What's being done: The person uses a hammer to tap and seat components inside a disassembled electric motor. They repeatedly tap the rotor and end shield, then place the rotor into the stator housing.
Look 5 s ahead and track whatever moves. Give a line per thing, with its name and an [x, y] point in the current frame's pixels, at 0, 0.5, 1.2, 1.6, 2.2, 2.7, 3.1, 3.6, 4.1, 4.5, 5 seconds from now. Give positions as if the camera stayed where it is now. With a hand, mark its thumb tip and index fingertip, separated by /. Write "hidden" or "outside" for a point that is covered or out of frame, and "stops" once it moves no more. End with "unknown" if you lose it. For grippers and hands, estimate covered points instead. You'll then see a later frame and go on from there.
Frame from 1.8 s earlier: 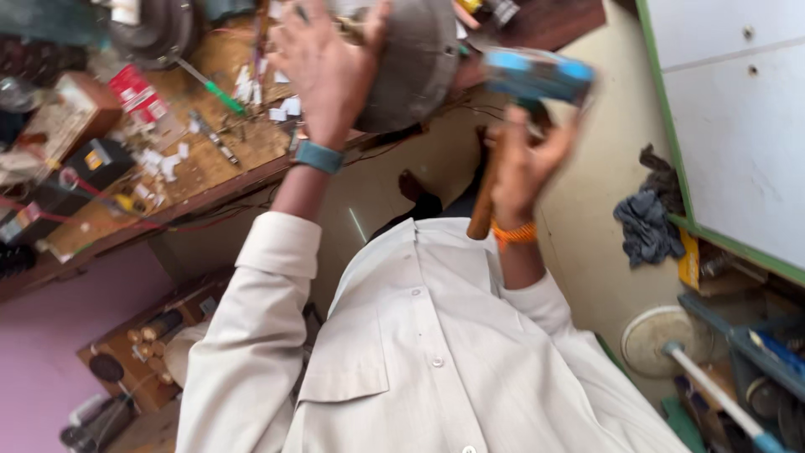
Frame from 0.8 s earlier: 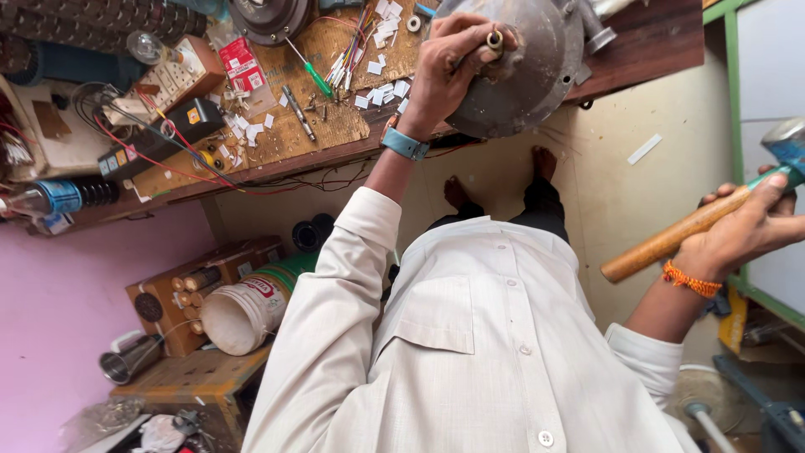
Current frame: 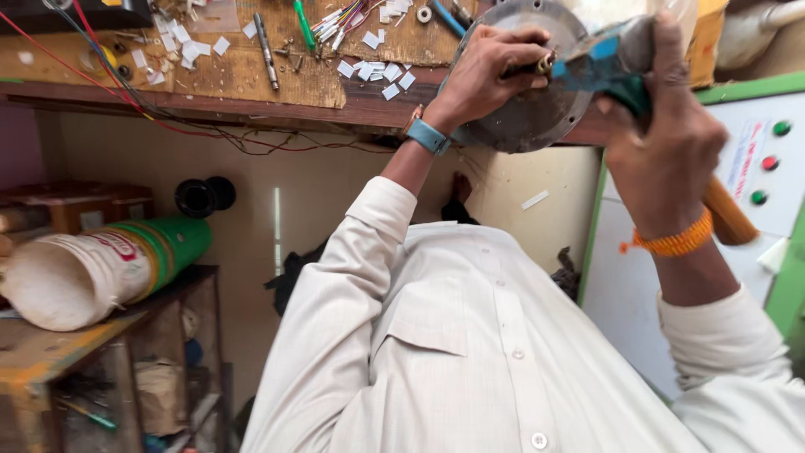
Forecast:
blue-headed hammer with wooden handle: [635, 98] [664, 114] [707, 169] [624, 140] [607, 197] [600, 201] [628, 163] [611, 88] [658, 85] [716, 75] [609, 203]
round gray motor end cover with pink inner rim: [526, 82] [521, 85] [509, 88] [506, 81] [501, 83] [518, 82] [523, 80] [514, 82] [523, 86] [522, 81] [507, 91]
round motor housing with copper-wound stator and shaft: [538, 68] [535, 69] [509, 81] [510, 67] [499, 72] [516, 72] [523, 73] [519, 77] [533, 82] [530, 77] [501, 84]
left hand: [542, 87]/[549, 62] [535, 85]/[543, 61] [453, 39]/[451, 31] [455, 17]/[463, 11] [501, 109]/[524, 22] [509, 86]/[509, 53] [490, 74]/[490, 60] [453, 51]/[444, 32] [459, 56]/[427, 26] [476, 48]/[464, 8] [493, 92]/[526, 81]
right hand: [619, 102]/[679, 34] [639, 132]/[725, 76] [679, 156]/[726, 152] [621, 138]/[673, 104] [610, 191]/[642, 176] [596, 195]/[630, 173] [617, 166]/[652, 126] [582, 92]/[643, 26] [617, 98]/[685, 37] [687, 105]/[780, 47] [592, 209]/[654, 186]

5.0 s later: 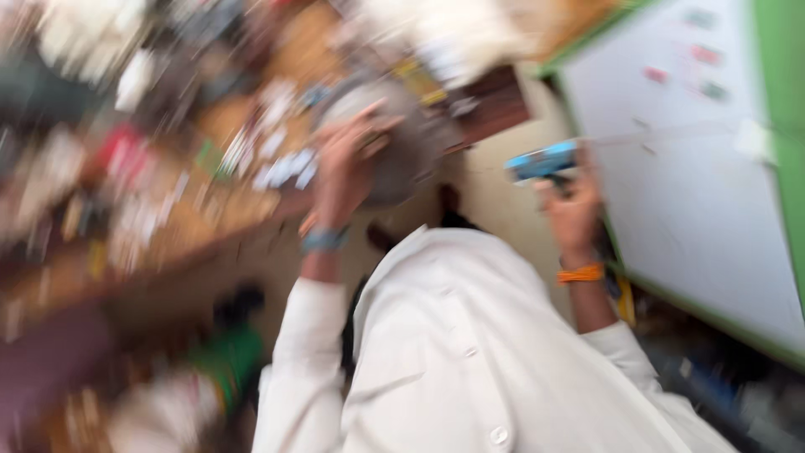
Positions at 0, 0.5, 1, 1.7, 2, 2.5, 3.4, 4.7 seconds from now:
blue-headed hammer with wooden handle: [551, 174] [571, 264] [588, 372] outside [630, 439] outside outside outside
round gray motor end cover with pink inner rim: [384, 141] [349, 139] [403, 97] outside outside outside outside outside
round motor housing with copper-wound stator and shaft: [375, 138] [325, 128] [388, 106] outside outside outside outside outside
left hand: [374, 147]/[393, 127] [352, 129]/[319, 72] [433, 91]/[397, 29] outside [800, 297]/outside [758, 295]/outside [770, 317]/outside [799, 303]/outside
right hand: [540, 186]/[583, 140] [560, 267]/[612, 259] [584, 367]/[620, 382] outside [634, 437]/outside outside outside outside

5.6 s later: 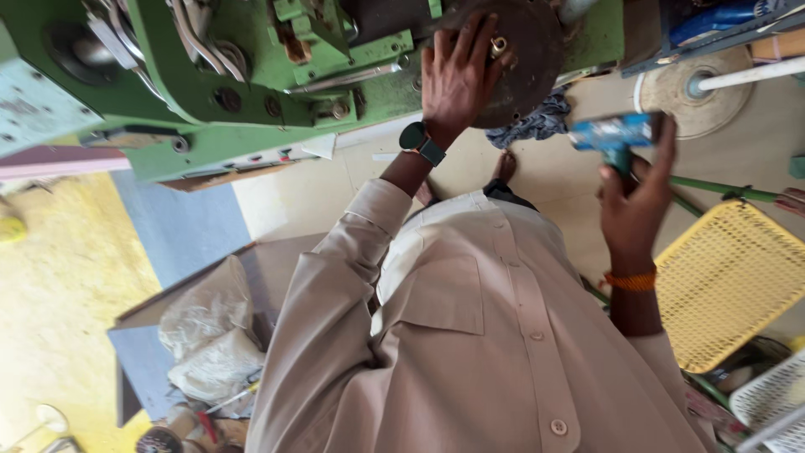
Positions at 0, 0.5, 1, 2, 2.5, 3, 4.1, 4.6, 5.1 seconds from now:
blue-headed hammer with wooden handle: [618, 151] [547, 63] [757, 4] [618, 47] [716, 173] [730, 217] [629, 254] [641, 157] [642, 188]
round gray motor end cover with pink inner rim: [506, 60] hidden hidden [504, 57] [458, 68] [467, 66] [497, 64] [504, 51] [502, 50]
round motor housing with copper-wound stator and shaft: [499, 48] hidden hidden [503, 52] [437, 71] [450, 69] [489, 51] [496, 41] [494, 48]
right hand: [606, 167]/[677, 119] [566, 78]/[612, 23] [614, 70]/[674, 22] [583, 81]/outside [686, 165]/[696, 159] [702, 207]/[709, 205] [617, 246]/[613, 249] [628, 160]/[625, 167] [634, 181]/[625, 193]

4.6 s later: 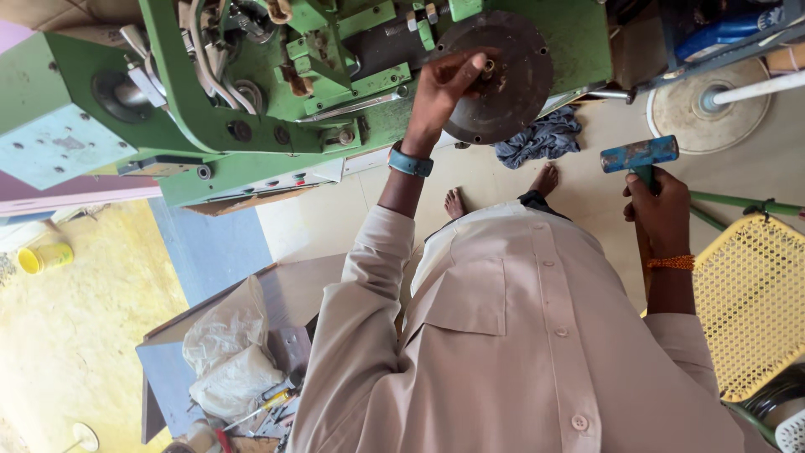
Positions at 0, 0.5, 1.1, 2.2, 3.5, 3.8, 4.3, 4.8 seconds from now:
blue-headed hammer with wooden handle: [642, 174] [654, 203] [698, 156] [590, 49] [559, 154] stops
round motor housing with copper-wound stator and shaft: [485, 69] [483, 75] [481, 82] [484, 69] [533, 54] [508, 68] [527, 59] [529, 60]
left hand: [479, 61]/[493, 51] [481, 76]/[489, 56] [481, 77]/[485, 67] [492, 74]/[484, 58] [454, 80]/[431, 53] [448, 74]/[438, 50] [458, 72]/[443, 48] [443, 93]/[439, 66]
right hand: [631, 177]/[629, 183] [642, 198]/[635, 210] [675, 159]/[670, 168] [561, 54]/[594, 52] [571, 22]/outside [534, 54]/outside [563, 41]/outside [579, 33]/outside

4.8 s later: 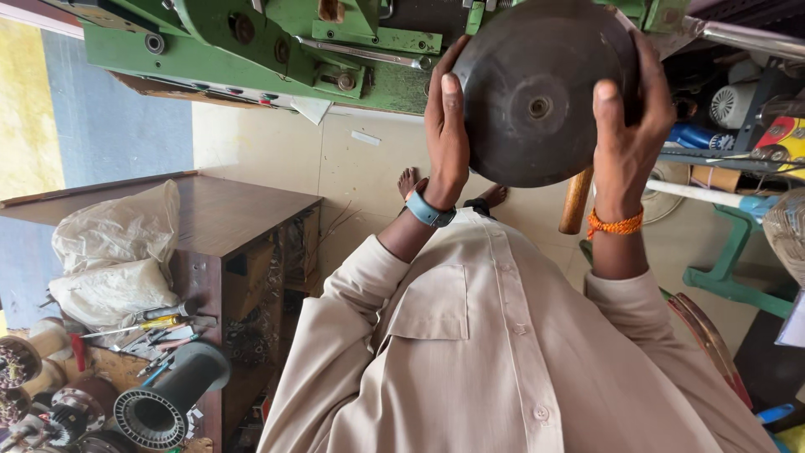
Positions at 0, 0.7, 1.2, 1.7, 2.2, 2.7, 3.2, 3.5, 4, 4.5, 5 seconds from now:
round gray motor end cover with pink inner rim: hidden hidden hidden hidden [515, 147] [518, 146] [501, 103] [504, 100] [503, 95] [305, 251] outside
round motor housing with copper-wound stator and shaft: [543, 96] [522, 96] [524, 96] [517, 87] [530, 69] [537, 61] [661, 113] [674, 177] [664, 184] [558, 188] [371, 224]
left hand: [455, 87]/[460, 55] [476, 79]/[462, 48] [456, 68]/[458, 46] [457, 58]/[455, 46] [466, 20]/[475, 13] [480, 19]/[475, 18] [622, 216]/[680, 189] [456, 104]/[432, 82] [484, 118]/[455, 102] [319, 293]/[292, 285] outside
right hand: [598, 95]/[620, 51] [573, 83]/[601, 50] [553, 93]/[595, 60] [548, 83]/[586, 52] [568, 67]/[587, 47] [585, 69]/[591, 38] [693, 137]/[674, 74] [692, 141]/[675, 86] [660, 156]/[635, 112] [409, 222]/[385, 214] [286, 298]/[274, 296]

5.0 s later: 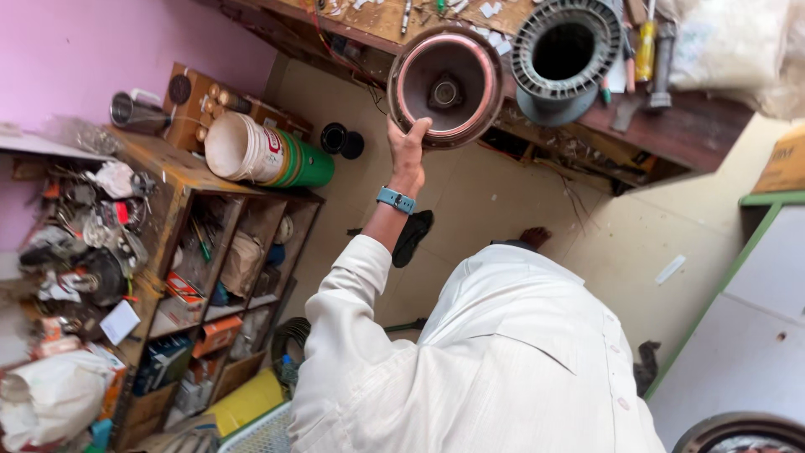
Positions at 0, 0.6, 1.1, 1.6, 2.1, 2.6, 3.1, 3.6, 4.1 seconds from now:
round gray motor end cover with pink inner rim: [445, 88] [436, 42] [439, 44] [431, 25] stops
round motor housing with copper-wound stator and shaft: [742, 437] [683, 309] [640, 283] [600, 57] [566, 30] [565, 18] [569, 31] [563, 26] [563, 26]
left hand: [429, 119]/[405, 98] [424, 52]/[402, 43] [419, 38]/[401, 33] [564, 58]/[589, 36] [541, 17]/outside [548, 11]/outside [553, 8]/outside [479, 34]/[485, 26] [447, 46]/[446, 37]
right hand: [664, 282]/[657, 251] [669, 228]/[670, 199] [706, 298]/[728, 264] [696, 54]/[680, 21] [650, 22]/[650, 7] [583, 46]/[580, 11] [635, 76]/[648, 87] [664, 156]/[651, 168] [700, 50]/[682, 74]

